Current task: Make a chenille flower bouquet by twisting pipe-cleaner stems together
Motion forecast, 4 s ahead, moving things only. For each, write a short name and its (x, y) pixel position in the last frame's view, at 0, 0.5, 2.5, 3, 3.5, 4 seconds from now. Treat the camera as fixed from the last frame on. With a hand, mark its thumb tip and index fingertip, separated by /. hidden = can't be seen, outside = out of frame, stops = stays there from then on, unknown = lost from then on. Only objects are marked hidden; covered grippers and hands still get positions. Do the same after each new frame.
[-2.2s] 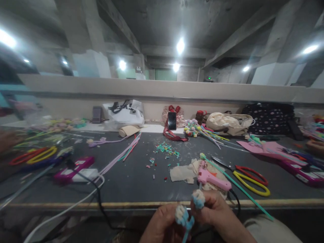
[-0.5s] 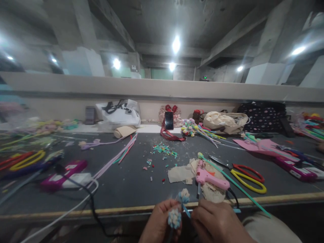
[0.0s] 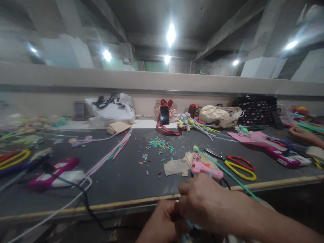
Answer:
blue pipe-cleaner flower bunch with cream blossoms: (188, 226) (177, 212) (168, 204) (170, 211) (171, 211) (176, 218)
left hand: (195, 227)/(188, 234) (177, 202)/(174, 212) unknown
right hand: (188, 210)/(187, 212) (190, 216)/(190, 225) (174, 212)/(182, 224) (182, 221)/(183, 229) (179, 222)/(184, 231) (186, 222)/(181, 224)

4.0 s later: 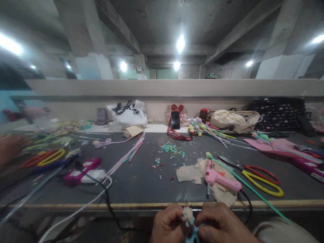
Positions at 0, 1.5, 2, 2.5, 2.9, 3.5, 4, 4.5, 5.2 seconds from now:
blue pipe-cleaner flower bunch with cream blossoms: (191, 227) (185, 216) (190, 223) (183, 226) (186, 216) (187, 201) (194, 195) (202, 196) (199, 199)
left hand: (195, 224)/(191, 232) (183, 203)/(181, 212) (192, 219)/(191, 223) (185, 212)/(185, 220) (190, 203)/(185, 204) (192, 191)/(187, 193) (200, 186)/(194, 185) (210, 185)/(204, 185) (206, 199)/(202, 201)

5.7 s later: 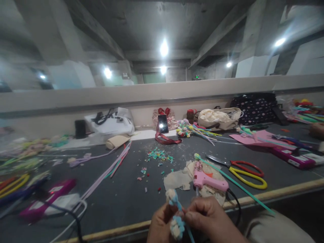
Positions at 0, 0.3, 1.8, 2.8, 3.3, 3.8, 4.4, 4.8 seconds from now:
blue pipe-cleaner flower bunch with cream blossoms: (179, 213) (177, 213) (180, 201) (180, 202) (178, 197) (179, 201) (184, 192) (186, 191)
right hand: (184, 216)/(189, 229) (187, 219)/(186, 230) (192, 217)/(187, 217) (186, 208)/(191, 216) (185, 204)/(190, 216) (188, 208)/(194, 223) (188, 198)/(194, 212) (190, 197)/(192, 209)

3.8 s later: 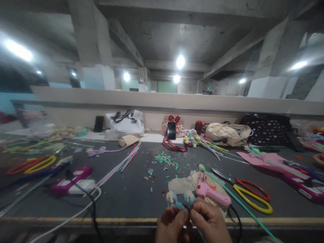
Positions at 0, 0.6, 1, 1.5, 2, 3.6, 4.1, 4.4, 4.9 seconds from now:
blue pipe-cleaner flower bunch with cream blossoms: (183, 205) (188, 197) (190, 197) (187, 197) (188, 200) hidden (196, 192) (190, 191) (178, 188)
left hand: (187, 211)/(187, 219) (187, 200)/(188, 202) (191, 204)/(189, 201) (192, 204)/(188, 206) (186, 200)/(185, 198) unknown
right hand: (190, 212)/(194, 227) (192, 203)/(195, 218) (194, 203)/(194, 215) (193, 207)/(190, 214) (195, 206)/(192, 216) unknown

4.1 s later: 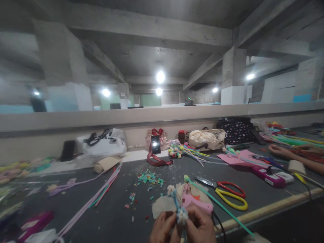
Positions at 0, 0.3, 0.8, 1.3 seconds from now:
blue pipe-cleaner flower bunch with cream blossoms: (179, 208) (171, 209) (160, 209) (160, 210)
right hand: (181, 216)/(182, 224) (180, 220)/(176, 221) (177, 229)/(168, 217) (173, 234)/(168, 228)

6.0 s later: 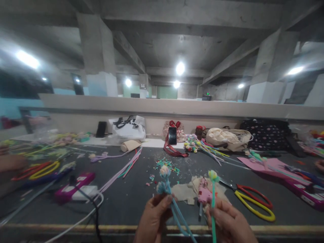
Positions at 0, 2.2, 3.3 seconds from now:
blue pipe-cleaner flower bunch with cream blossoms: (169, 192) (180, 198) (175, 198)
green pipe-cleaner flower stem: (213, 209) (191, 202) (191, 202)
left hand: (173, 198)/(172, 197) (184, 208)/(187, 205) (183, 208)/(180, 209)
right hand: (210, 208)/(211, 219) (184, 224)/(185, 229) (188, 220)/(185, 224)

